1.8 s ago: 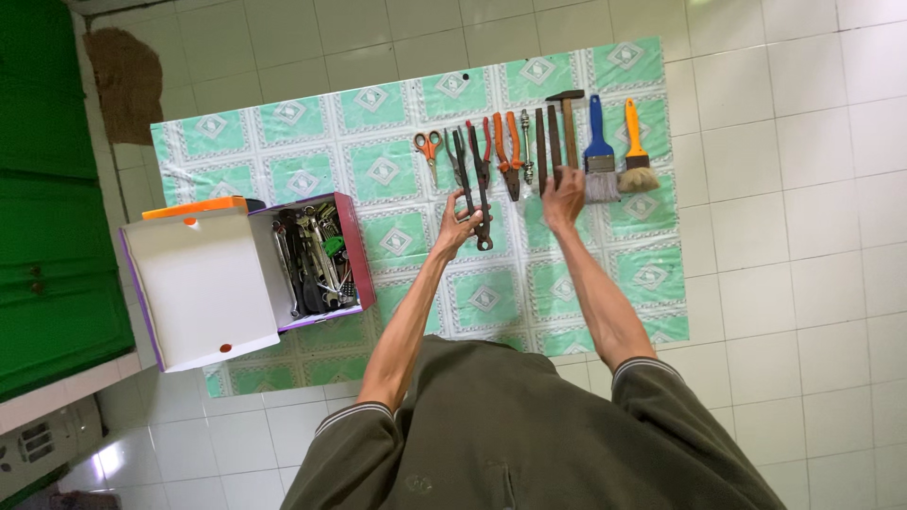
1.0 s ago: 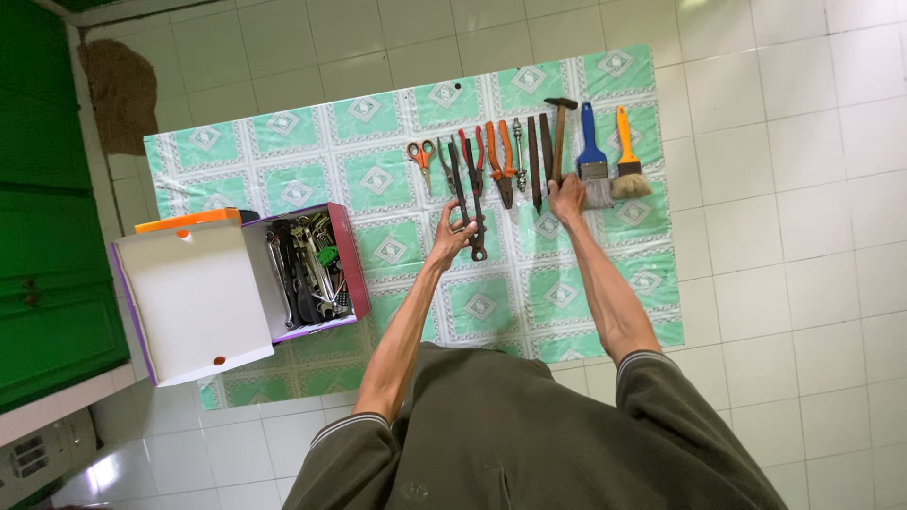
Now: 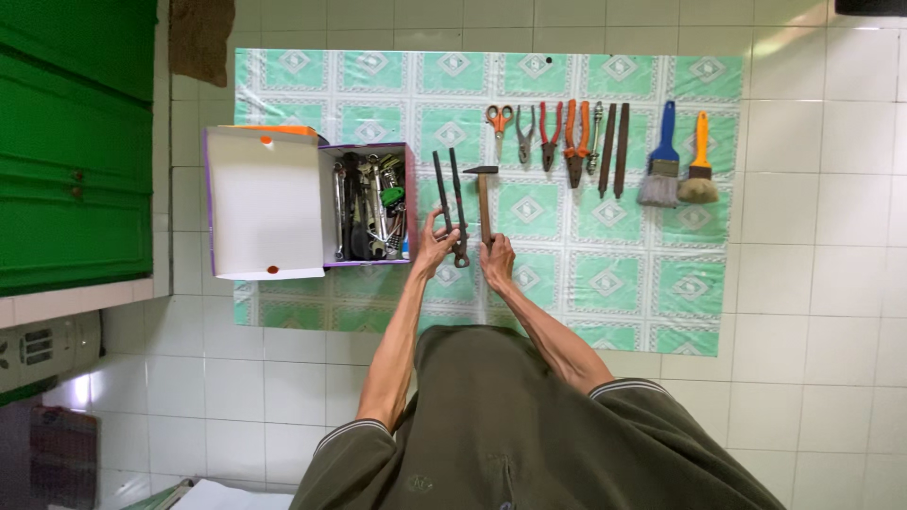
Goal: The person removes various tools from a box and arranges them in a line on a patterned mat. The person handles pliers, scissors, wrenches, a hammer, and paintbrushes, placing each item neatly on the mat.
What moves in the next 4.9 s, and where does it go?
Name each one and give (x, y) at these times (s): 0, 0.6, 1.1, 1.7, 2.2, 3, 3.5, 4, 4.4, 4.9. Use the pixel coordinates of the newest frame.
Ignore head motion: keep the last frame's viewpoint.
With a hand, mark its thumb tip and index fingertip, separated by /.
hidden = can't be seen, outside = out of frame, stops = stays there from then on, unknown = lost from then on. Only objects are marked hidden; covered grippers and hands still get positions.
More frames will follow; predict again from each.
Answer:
long black pincers: (453, 211) (487, 203) (547, 176) (564, 172) (558, 179) (474, 216) (503, 209) (568, 181) (560, 182) (521, 192)
flat metal file: (621, 150) (621, 150) (621, 150) (624, 143) (615, 177) (500, 215) (510, 202) stops
flat metal file: (607, 150) (607, 150) (607, 150) (607, 150) (607, 150) (607, 150) (607, 150) (607, 150) (603, 146) (556, 207)
left hand: (459, 231)/(446, 209) (489, 222)/(478, 200) (549, 191)/(535, 172) (568, 186)/(551, 169) (562, 196)/(546, 178) (478, 234)/(466, 214) (506, 225)/(492, 205) (569, 199)/(557, 179) (562, 200)/(548, 180) (526, 210)/(511, 188)
right hand: (479, 240)/(490, 234) (501, 234)/(511, 228) (613, 190)/(625, 184) (618, 171)/(633, 169) (602, 205)/(603, 209) (491, 248)/(501, 248) (542, 216)/(551, 213) (605, 175)/(615, 175) (599, 178)/(611, 174) (550, 238)/(554, 233)

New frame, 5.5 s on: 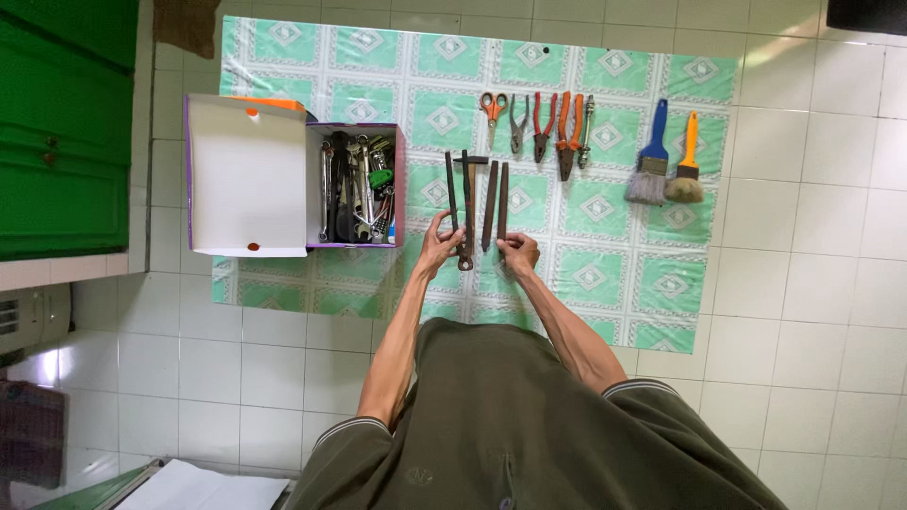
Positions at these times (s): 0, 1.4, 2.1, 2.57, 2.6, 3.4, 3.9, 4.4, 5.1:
long black pincers: (461, 213) (531, 184) (525, 193) (523, 197) (522, 196) (592, 155) stops
silver axle bolt: (585, 132) (591, 144) (545, 211) (525, 226) (525, 225) (527, 204) stops
left hand: (463, 232)/(450, 211) (538, 200)/(522, 180) (531, 210)/(518, 188) (527, 215)/(514, 192) (527, 215)/(515, 192) (588, 178)/(580, 159) (600, 174)/(589, 148) (589, 183)/(585, 160) (581, 188)/(577, 168)
right hand: (496, 238)/(503, 234) (584, 166)/(596, 159) (534, 237)/(546, 226) (526, 237)/(529, 229) (525, 238)/(529, 229) (587, 189)/(601, 174) (589, 180)/(603, 173) stops

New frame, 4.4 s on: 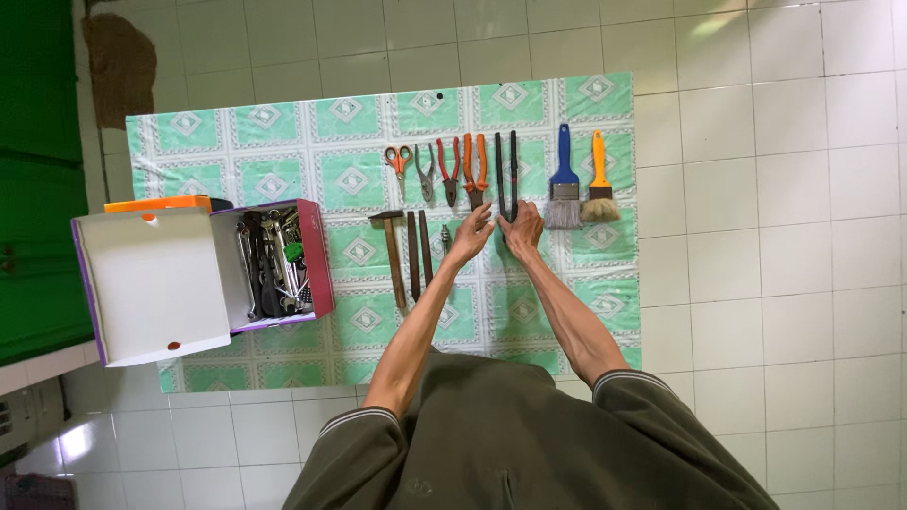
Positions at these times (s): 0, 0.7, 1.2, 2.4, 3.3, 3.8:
left hand: (495, 220)/(490, 197) (489, 226)/(484, 205) (482, 232)/(476, 209) (448, 233)/(436, 206) (280, 277)/(252, 264) (286, 280)/(269, 265)
right hand: (498, 217)/(517, 208) (493, 217)/(514, 202) (494, 218)/(514, 200) (467, 223)/(486, 195) (293, 277)/(286, 248) (281, 284)/(274, 267)

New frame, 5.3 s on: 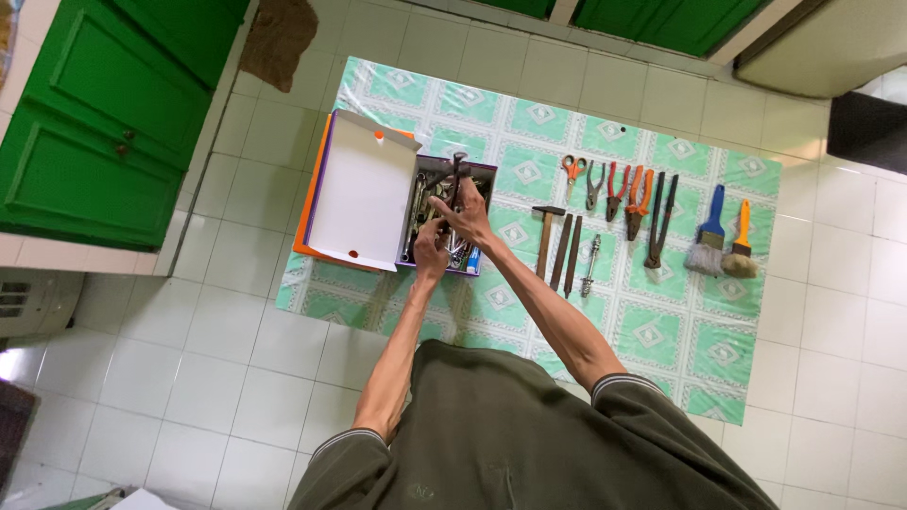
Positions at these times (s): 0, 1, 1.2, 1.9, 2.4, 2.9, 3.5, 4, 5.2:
black pincers with wide jaws: (453, 191) (589, 223) (615, 229) (670, 242) (668, 231) (675, 235) (683, 239) (693, 243) (696, 225)
left hand: (442, 236)/(445, 220) (559, 226)/(548, 213) (585, 225)/(595, 233) (676, 252)/(664, 245) (668, 253)/(661, 244) (670, 233)/(668, 242) (681, 247)/(678, 247) (697, 259)/(682, 237) (656, 269)/(663, 245)
right hand: (433, 199)/(452, 167) (599, 216)/(595, 208) (620, 228)/(620, 217) (677, 259)/(689, 236) (695, 256)/(697, 237) (698, 248)/(694, 239) (698, 251)/(696, 238) (688, 266)/(690, 245) (684, 238)/(707, 225)

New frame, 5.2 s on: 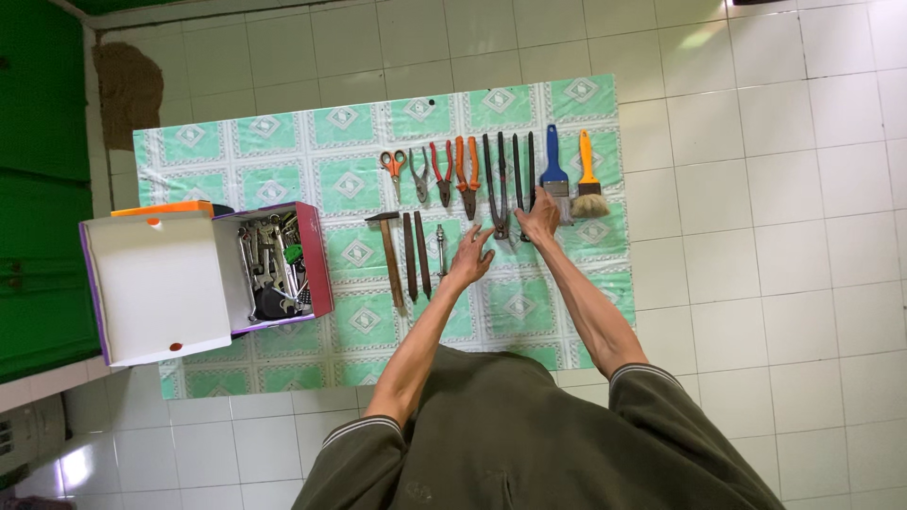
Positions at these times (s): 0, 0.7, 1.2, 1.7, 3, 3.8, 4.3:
wooden-handled hammer: (391, 259) (391, 259) (391, 259) (391, 259) (391, 259) (385, 255) (375, 227)
left hand: (493, 252)/(493, 225) (495, 253)/(499, 219) (482, 250)/(488, 230) (447, 264)/(449, 246) (424, 265)/(419, 250) (393, 268)/(381, 258) (380, 243)/(374, 234)
right hand: (514, 208)/(534, 186) (511, 206)/(530, 182) (512, 213)/(524, 194) (541, 206)/(577, 175) (574, 199)/(576, 182) (417, 268)/(420, 257) (380, 258)/(382, 242)

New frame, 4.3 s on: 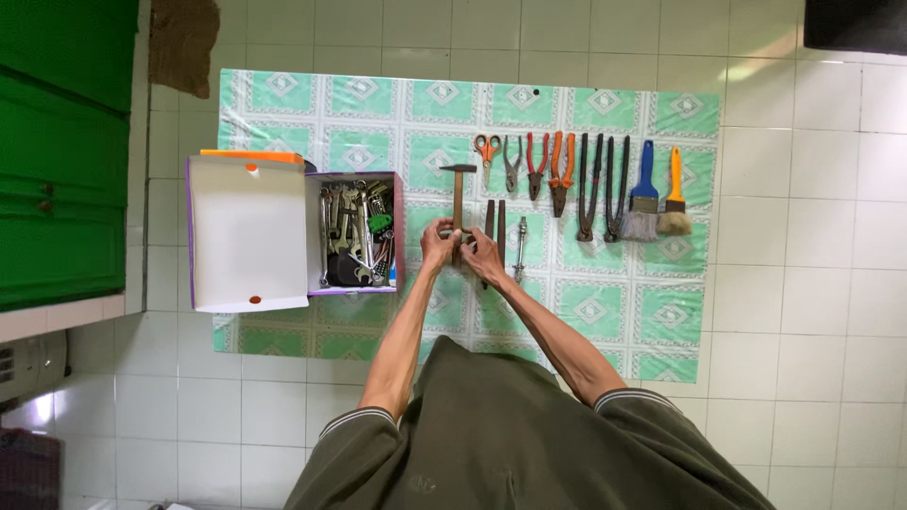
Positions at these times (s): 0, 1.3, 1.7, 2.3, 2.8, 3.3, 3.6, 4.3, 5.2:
wooden-handled hammer: (458, 211) (462, 166) stops
flat metal file: (489, 229) (489, 229) (489, 229) (489, 229) (489, 247) (472, 251) (467, 255) (443, 256) (431, 194)
left hand: (460, 228)/(454, 217) (464, 187)/(457, 163) (462, 190)/(456, 165) (464, 196)/(461, 169) (490, 265)/(475, 258) (480, 278)/(463, 269) (472, 279)/(458, 269) (448, 274)/(441, 261) (434, 214)/(429, 204)
right hand: (460, 243)/(462, 228) (454, 199)/(462, 194) (461, 208)/(463, 197) (500, 227)/(505, 217) (501, 263)/(507, 260) (486, 278)/(493, 267) (471, 276)/(478, 266) (482, 263)/(483, 245) (452, 226)/(452, 201)

